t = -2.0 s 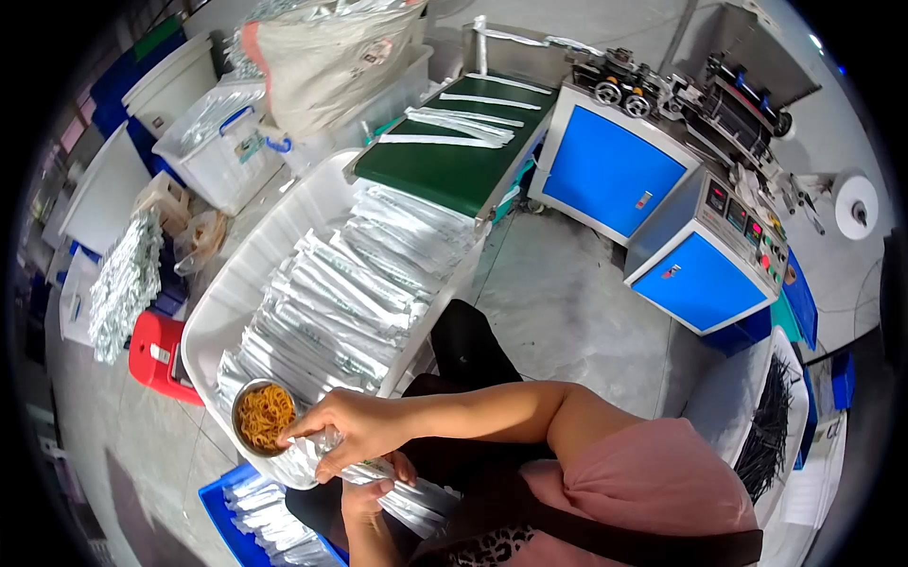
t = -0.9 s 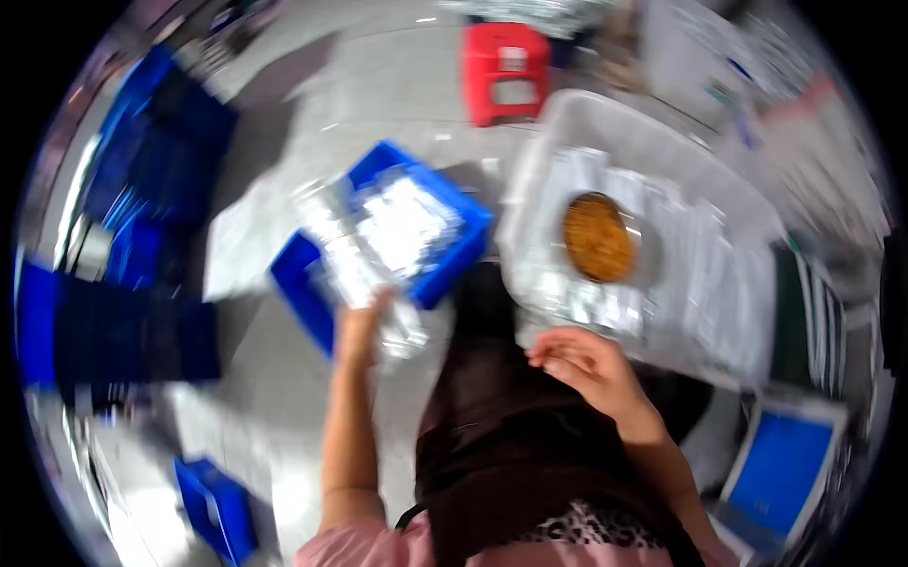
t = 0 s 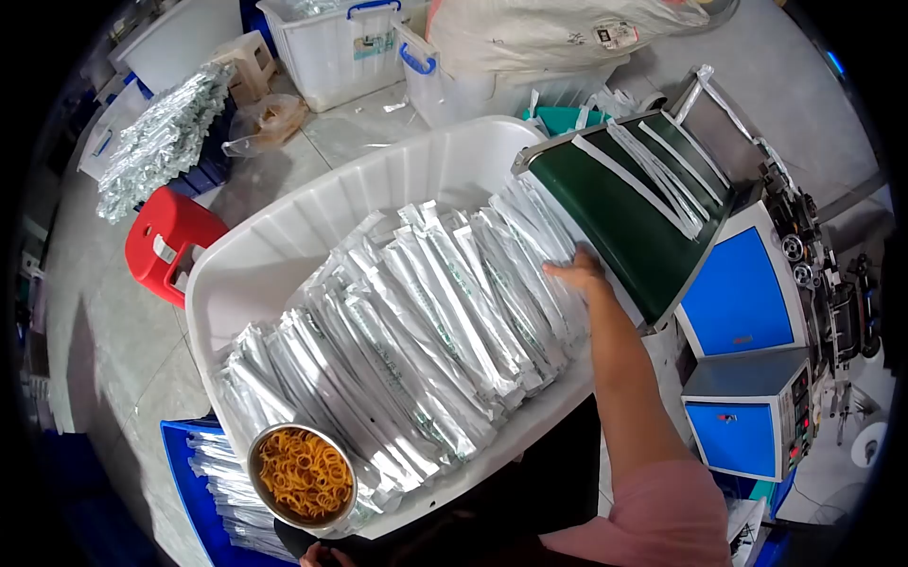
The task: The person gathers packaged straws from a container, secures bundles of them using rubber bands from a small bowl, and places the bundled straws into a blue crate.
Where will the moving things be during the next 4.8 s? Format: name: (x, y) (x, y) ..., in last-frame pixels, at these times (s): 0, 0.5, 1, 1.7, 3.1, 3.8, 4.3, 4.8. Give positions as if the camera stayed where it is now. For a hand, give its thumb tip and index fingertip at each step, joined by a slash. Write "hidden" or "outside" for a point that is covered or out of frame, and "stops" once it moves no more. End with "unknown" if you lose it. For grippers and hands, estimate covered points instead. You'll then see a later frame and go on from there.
bundle of wrapped straws: (550, 244) (544, 248) (528, 258) (531, 438) outside outside outside outside
left hand: (332, 549)/(318, 545) (330, 550)/(323, 546) (340, 563)/(332, 561) (462, 553)/(459, 496) outside outside outside outside
right hand: (546, 271)/(583, 247) (542, 276)/(555, 258) (541, 298)/(556, 254) (539, 487)/(526, 426) outside (317, 488)/(319, 483) outside outside

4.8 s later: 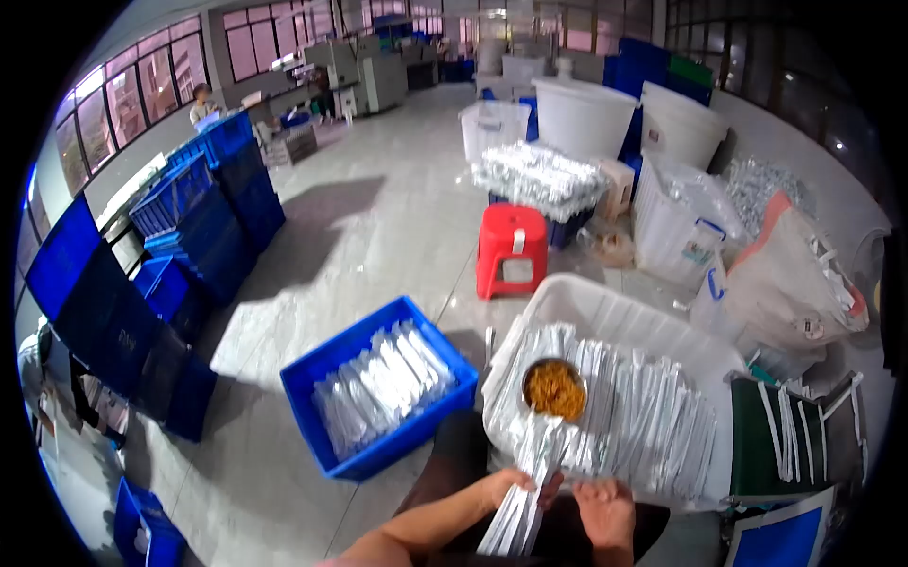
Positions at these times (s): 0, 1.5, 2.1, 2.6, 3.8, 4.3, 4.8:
bundle of wrapped straws: (526, 485) (358, 402) hidden hidden hidden hidden hidden
bundle of wrapped straws: hidden hidden (697, 444) (691, 447) (715, 423) (605, 489) (606, 512)
left hand: (530, 486)/(554, 485) (369, 424)/(365, 427) (496, 458)/(499, 447) (506, 455)/(507, 447) (526, 472)/(532, 459) (619, 467)/(634, 469) (608, 500)/(638, 495)
right hand: (601, 491)/(610, 496) (534, 470)/(535, 453) (680, 453)/(715, 458) (682, 464)/(707, 459) (709, 440)/(720, 434) (578, 522)/(588, 503) (618, 421)/(608, 417)

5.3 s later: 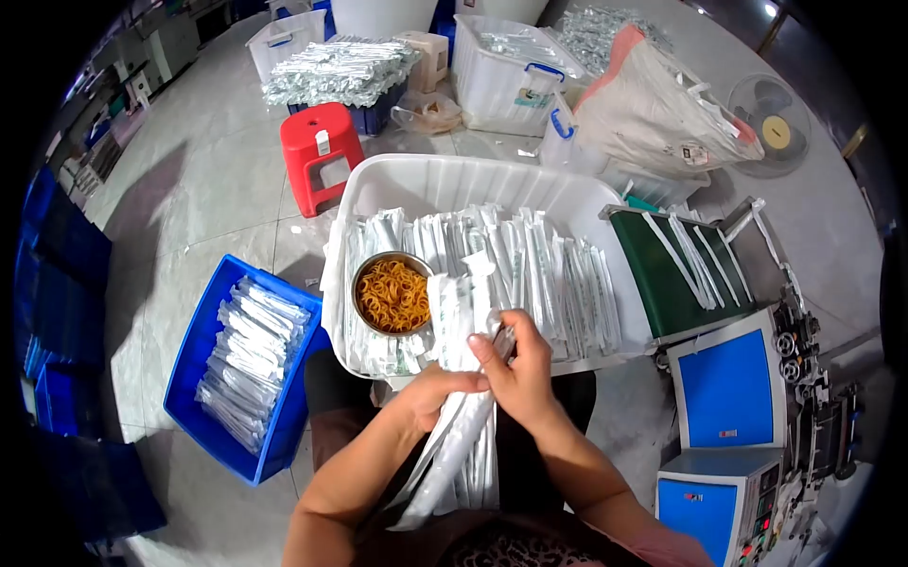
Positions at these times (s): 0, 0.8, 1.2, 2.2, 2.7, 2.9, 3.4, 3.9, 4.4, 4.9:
bundle of wrapped straws: (463, 390) (461, 408) (402, 401) (393, 408) (418, 426) (447, 441) (453, 432) (234, 420) hidden hidden
single wrapped straw: hidden hidden hidden hidden hidden hidden hidden (456, 366) (514, 325) (514, 303)
left hand: (482, 378)/(491, 360) (475, 397)/(502, 384) (422, 411)/(426, 377) (411, 400)/(399, 356) (418, 437)/(449, 405) (472, 455)/(491, 413) (474, 483)/(462, 427) (269, 446)/(265, 435) (324, 411)/(309, 392) (364, 401)/(365, 392)
right hand: (470, 342)/(494, 322) (447, 330)/(442, 306) (371, 301)/(365, 302) (423, 354)/(411, 339) (455, 368)/(445, 336) (455, 405)/(441, 334) (453, 417)/(441, 383) (354, 455)/(340, 425) (503, 317)/(530, 307) (530, 292)/(567, 275)

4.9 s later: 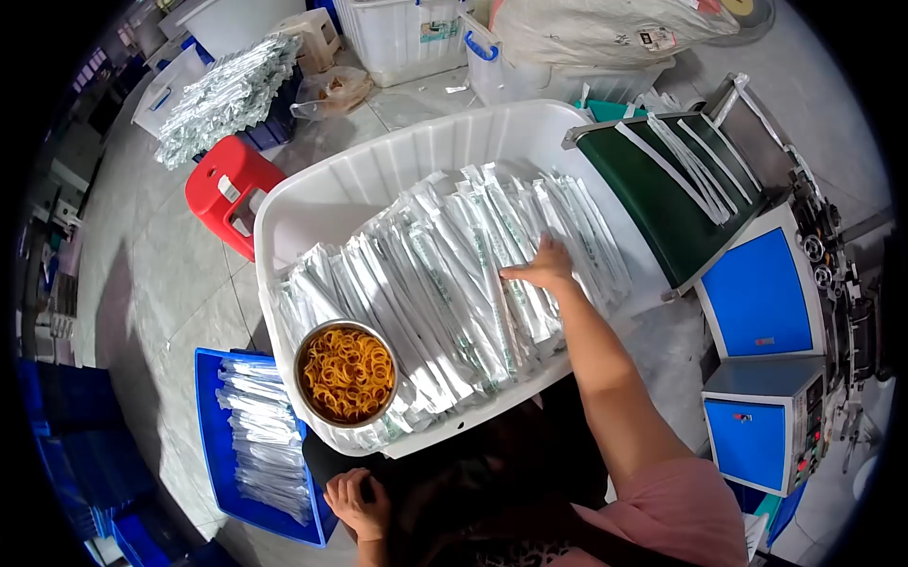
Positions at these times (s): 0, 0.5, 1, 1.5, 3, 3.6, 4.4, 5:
bundle of wrapped straws: (518, 248) (492, 262) (534, 231) (500, 447) (482, 511) (363, 534) (404, 550) (479, 553)
left hand: (370, 481)/(365, 475) (368, 482)/(365, 477) (377, 493)/(370, 488) (498, 431)/(523, 403) (476, 511)/(528, 453) (370, 537)/(362, 494) (404, 563)/(428, 515) (513, 544)/(531, 496)
right hand: (507, 272)/(546, 233) (492, 283)/(516, 241) (531, 246)/(531, 217) (508, 479)/(496, 455) (434, 460)/(429, 453) (347, 366)/(351, 357) (477, 439)/(487, 449) (469, 543)/(425, 523)

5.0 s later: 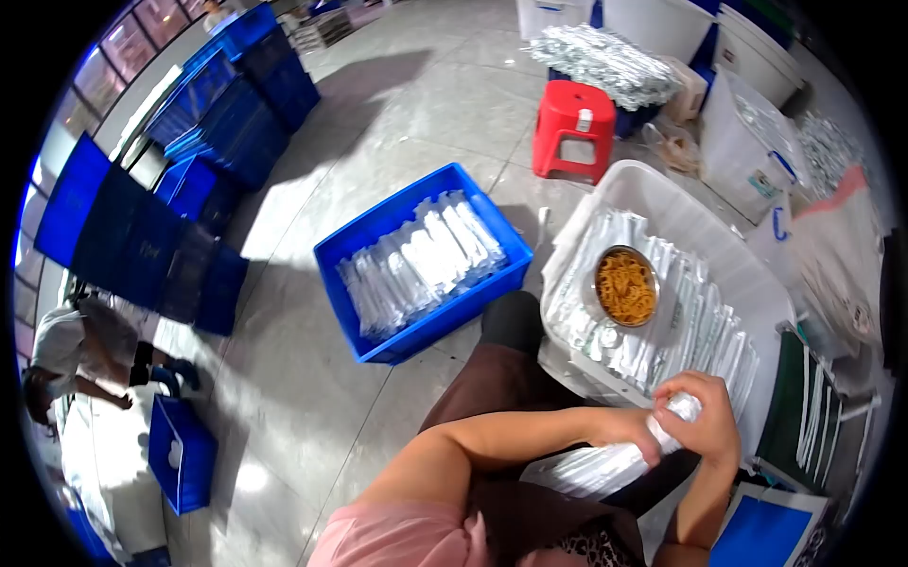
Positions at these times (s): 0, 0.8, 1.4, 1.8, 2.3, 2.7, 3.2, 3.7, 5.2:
bundle of wrapped straws: (617, 454) (432, 261) hidden hidden hidden hidden hidden hidden hidden
bundle of wrapped straws: hidden hidden (691, 345) (689, 342) (687, 332) (722, 358) (650, 419) (645, 434) (605, 380)
left hand: (650, 462)/(671, 446) (425, 282)/(416, 270) (541, 348)/(545, 328) (536, 348)/(541, 333) (535, 351)/(540, 338) (604, 392)/(609, 376) (660, 412)/(667, 421) (657, 414)/(679, 417) (597, 399)/(626, 383)
right hand: (663, 421)/(664, 381) (618, 365)/(623, 345) (676, 351)/(709, 352) (667, 352)/(698, 352) (680, 348)/(702, 344) (724, 354)/(711, 353) (655, 440)/(663, 420) (681, 369)/(669, 356) (632, 327)/(618, 297)

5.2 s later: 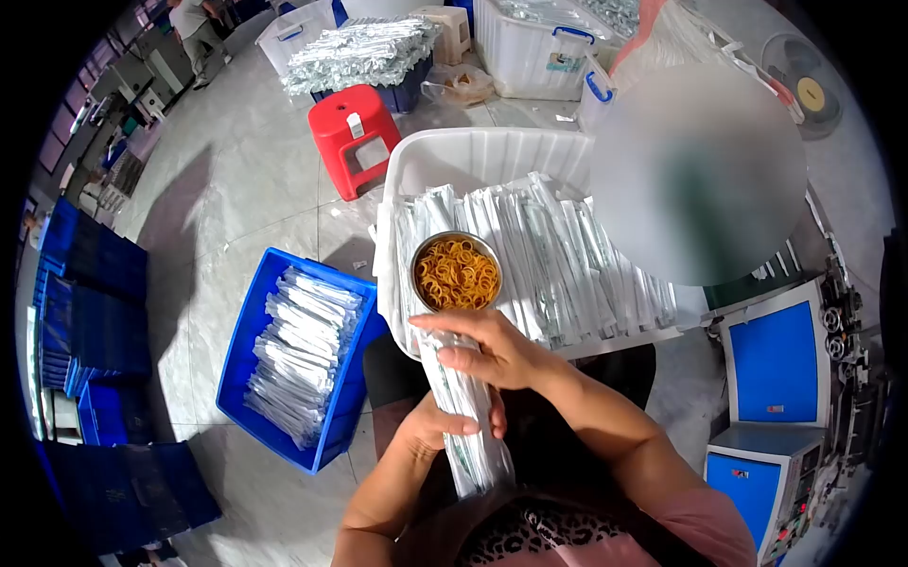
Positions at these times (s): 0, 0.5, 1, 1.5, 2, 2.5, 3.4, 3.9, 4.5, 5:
bundle of wrapped straws: (464, 411) (418, 403) (448, 396) (458, 415) (520, 432) (493, 420) hidden hidden hidden hidden
bundle of wrapped straws: hidden hidden hidden hidden hidden hidden (627, 262) (626, 265) (612, 259) (620, 316)
left hand: (468, 433)/(499, 385) (436, 408)/(438, 367) (468, 395)/(466, 357) (464, 426)/(491, 391) (538, 449)/(556, 415) (509, 493)/(508, 456) (428, 396)/(424, 375) (416, 387)/(409, 381) (412, 392)/(405, 383) (578, 336)/(551, 294)
right hand: (447, 353)/(422, 325) (469, 272)/(472, 271) (475, 371)/(479, 359) (542, 367)/(559, 376) (538, 405)/(512, 345) (498, 426)/(464, 391) (613, 288)/(650, 264) (624, 288)/(649, 269) (620, 280)/(637, 258) (614, 319)/(605, 303)

